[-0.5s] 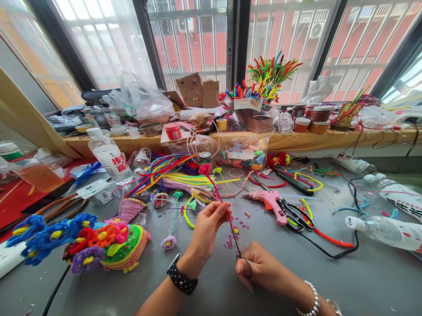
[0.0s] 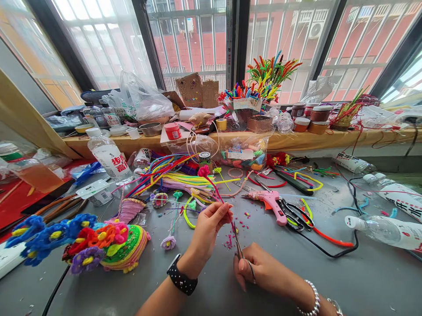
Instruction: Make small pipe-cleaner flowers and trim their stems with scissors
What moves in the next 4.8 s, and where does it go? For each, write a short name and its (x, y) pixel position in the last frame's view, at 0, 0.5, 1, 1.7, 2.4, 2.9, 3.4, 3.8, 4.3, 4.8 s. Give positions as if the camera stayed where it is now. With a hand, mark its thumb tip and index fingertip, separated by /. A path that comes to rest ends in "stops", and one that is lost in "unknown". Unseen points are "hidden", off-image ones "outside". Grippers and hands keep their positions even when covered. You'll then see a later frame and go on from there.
left hand: (229, 206)/(230, 209) (230, 207)/(232, 209) (231, 208)/(233, 210) (228, 206)/(231, 208) (227, 206)/(229, 206) (231, 208)/(233, 210) (232, 209)/(235, 213) (231, 208)/(233, 212) (228, 205)/(226, 217) (230, 206)/(226, 220)
right hand: (242, 263)/(243, 293) (243, 267)/(244, 298) (243, 264)/(246, 299) (243, 265)/(250, 296) (238, 261)/(251, 292) (246, 265)/(246, 295) (243, 265)/(250, 291) (238, 265)/(253, 290) (243, 261)/(246, 291) (238, 272)/(247, 287)

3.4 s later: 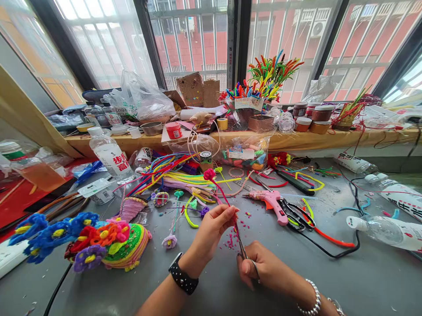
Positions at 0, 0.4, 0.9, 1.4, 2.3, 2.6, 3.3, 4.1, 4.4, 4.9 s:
left hand: (234, 209)/(236, 213) (232, 207)/(235, 211) (229, 204)/(228, 217) (231, 205)/(228, 220) (233, 207)/(231, 216) (234, 209)/(235, 213) (235, 210)/(236, 214) (233, 207)/(234, 213) (234, 209)/(232, 216) (235, 209)/(232, 217)
right hand: (244, 264)/(252, 290) (239, 264)/(254, 289) (245, 260)/(247, 290) (239, 271)/(248, 286) (244, 261)/(252, 290) (241, 257)/(254, 285) (246, 261)/(248, 291) (244, 252)/(254, 283) (243, 260)/(249, 286) (240, 266)/(250, 285)

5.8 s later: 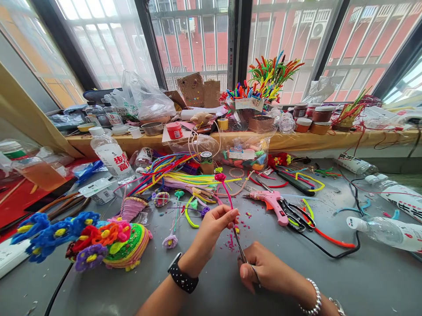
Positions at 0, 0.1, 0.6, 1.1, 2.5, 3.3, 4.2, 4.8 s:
right hand: (242, 270)/(253, 294) (241, 268)/(254, 294) (241, 264)/(253, 292) (241, 267)/(255, 292) (247, 270)/(251, 300) (251, 268)/(252, 302) stops

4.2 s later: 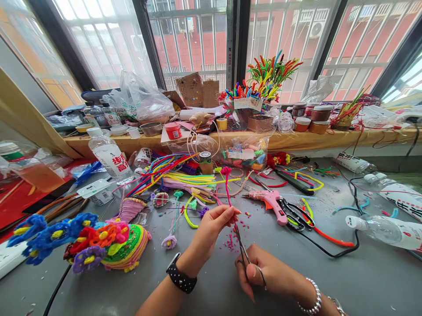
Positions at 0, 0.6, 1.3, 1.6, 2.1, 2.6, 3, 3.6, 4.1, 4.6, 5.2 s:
right hand: (251, 269)/(253, 303) (251, 268)/(252, 302) (248, 264)/(255, 297) (243, 268)/(257, 294) (249, 265)/(247, 297) (251, 270)/(247, 301) (249, 269)/(251, 301) (246, 266)/(255, 295) (241, 267)/(254, 297) (245, 263)/(254, 299) (242, 257)/(254, 292)

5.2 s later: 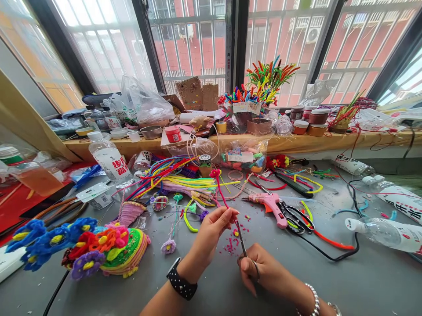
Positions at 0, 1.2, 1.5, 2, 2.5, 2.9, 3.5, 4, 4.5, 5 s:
magenta pipe-cleaner flower with stem: (222, 194) (225, 198) (225, 198) (227, 199) (216, 195) (239, 203) (212, 191) (230, 192) (245, 207) (224, 209)
small metal scissors: (244, 250) (243, 257) (242, 259) (241, 257) (254, 238) (249, 251) (253, 227) (252, 227) (251, 233) (251, 233)
left hand: (232, 211)/(237, 214) (235, 212)/(233, 227) (234, 211)/(231, 226) (237, 213)/(233, 228) (228, 207)/(228, 221) (248, 229)/(252, 245) (223, 205)/(226, 217) (231, 212)/(234, 212) (247, 234)/(249, 236) (224, 209)/(226, 209)
right hand: (243, 261)/(255, 297) (246, 276)/(249, 304) (245, 278)/(252, 302) (242, 272)/(251, 298) (243, 248)/(249, 275) (240, 270)/(250, 282) (246, 239)/(255, 254) (259, 233)/(259, 240) (244, 217)/(242, 223) (252, 205)/(252, 211)

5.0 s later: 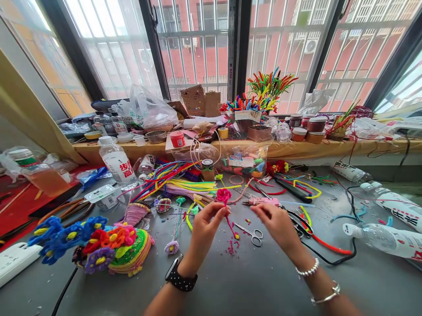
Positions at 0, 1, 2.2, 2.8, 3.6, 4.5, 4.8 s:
magenta pipe-cleaner flower with stem: (226, 211) (215, 207) (211, 210) (213, 210) (218, 210) stops
pink hot glue gun: (270, 205) (271, 197) (256, 205) (263, 200) stops
left hand: (226, 211)/(227, 211) (218, 203)/(219, 206) (233, 210)/(220, 213) (232, 212)/(218, 214) (230, 209)/(227, 208) stops
right hand: (252, 208)/(252, 214) (270, 204)/(279, 199) (256, 214)/(257, 214) (263, 208)/(266, 205) (264, 209)/(270, 201) stops

